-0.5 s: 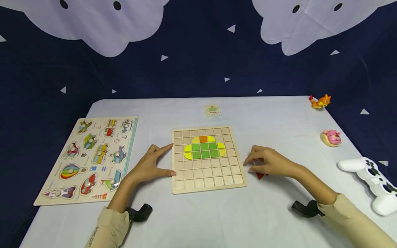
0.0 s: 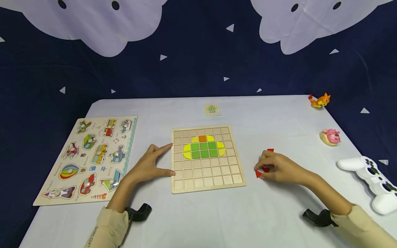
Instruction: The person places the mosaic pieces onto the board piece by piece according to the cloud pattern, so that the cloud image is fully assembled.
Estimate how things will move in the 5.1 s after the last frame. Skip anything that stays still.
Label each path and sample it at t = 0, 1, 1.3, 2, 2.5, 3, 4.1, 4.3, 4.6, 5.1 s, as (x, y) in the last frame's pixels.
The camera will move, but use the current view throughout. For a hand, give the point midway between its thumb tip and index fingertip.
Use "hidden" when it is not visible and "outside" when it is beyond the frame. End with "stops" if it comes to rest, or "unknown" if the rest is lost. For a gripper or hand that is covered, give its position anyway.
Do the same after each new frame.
red triangle mosaic tile: (258, 174) (253, 173) (249, 168) (219, 166) (200, 164) stops
right hand: (259, 175) (255, 174) (251, 170) (220, 169) (201, 167) (197, 166) (225, 163) (241, 161) (261, 163) (267, 168)

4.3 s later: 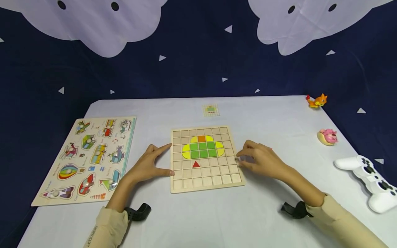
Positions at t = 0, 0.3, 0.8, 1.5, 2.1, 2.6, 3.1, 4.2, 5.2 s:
red triangle mosaic tile: (264, 170) (264, 170) (263, 169) (259, 167) (233, 162) (210, 163) (204, 164) stops
right hand: (240, 161) (260, 163) (265, 168) (261, 168) (234, 164) (211, 165) (206, 164) (208, 165) (271, 151)

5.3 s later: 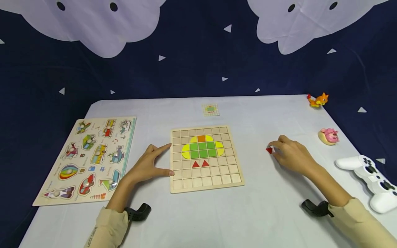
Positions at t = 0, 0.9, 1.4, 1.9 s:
right hand: (272, 151) (269, 152) (262, 152) unknown

